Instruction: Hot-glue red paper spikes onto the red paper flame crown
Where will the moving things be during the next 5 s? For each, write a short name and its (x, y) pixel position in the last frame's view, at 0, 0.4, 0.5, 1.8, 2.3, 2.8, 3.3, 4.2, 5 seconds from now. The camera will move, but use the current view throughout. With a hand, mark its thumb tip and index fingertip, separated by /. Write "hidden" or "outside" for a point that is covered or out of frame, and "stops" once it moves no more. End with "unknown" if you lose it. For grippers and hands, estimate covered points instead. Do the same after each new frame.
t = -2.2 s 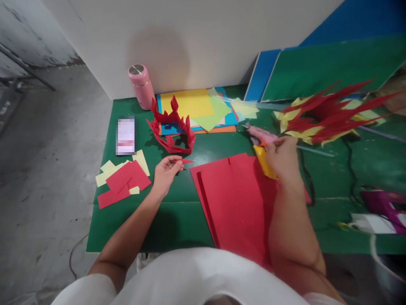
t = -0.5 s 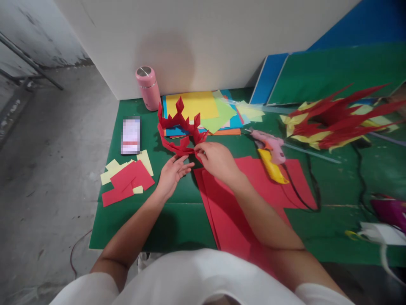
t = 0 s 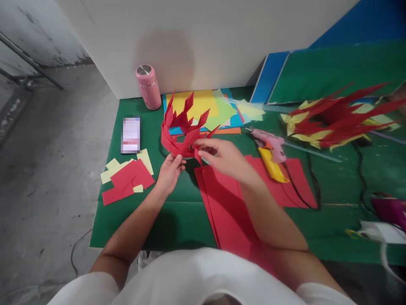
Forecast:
small red paper spike: hidden (205, 136) (204, 138) (190, 151) (189, 151) (189, 152) (189, 152) (187, 154) hidden
right hand: (199, 150)/(190, 145) (212, 136)/(206, 137) (211, 136)/(205, 139) (197, 148)/(192, 149) (194, 149)/(191, 151) (194, 150)/(191, 152) (194, 151)/(191, 153) (193, 154)/(188, 150) (196, 156)/(188, 143)

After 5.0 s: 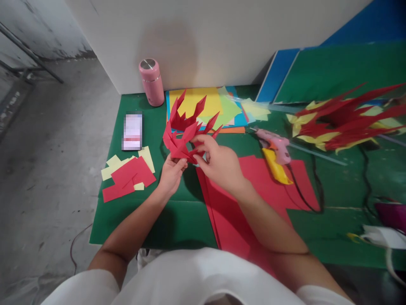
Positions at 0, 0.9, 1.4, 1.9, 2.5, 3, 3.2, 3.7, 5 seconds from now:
red paper flame crown: (187, 137) (188, 139) (189, 138) (190, 139) (190, 140) (193, 140) (192, 140) (201, 123) (192, 103)
left hand: (189, 156)/(180, 153) (188, 161)/(183, 154) (173, 144)/(174, 147) (176, 142)/(179, 143) (180, 145)/(176, 149) (181, 144)/(179, 153) (181, 144)/(181, 151) (182, 137)/(178, 142) (184, 114)/(167, 91)
right hand: (199, 155)/(191, 141) (207, 152)/(198, 131) (211, 150)/(202, 127) (209, 150)/(199, 128) (214, 151)/(203, 125) (214, 151)/(202, 124) (213, 151)/(201, 125) (227, 134)/(225, 104) (213, 111)/(226, 87)

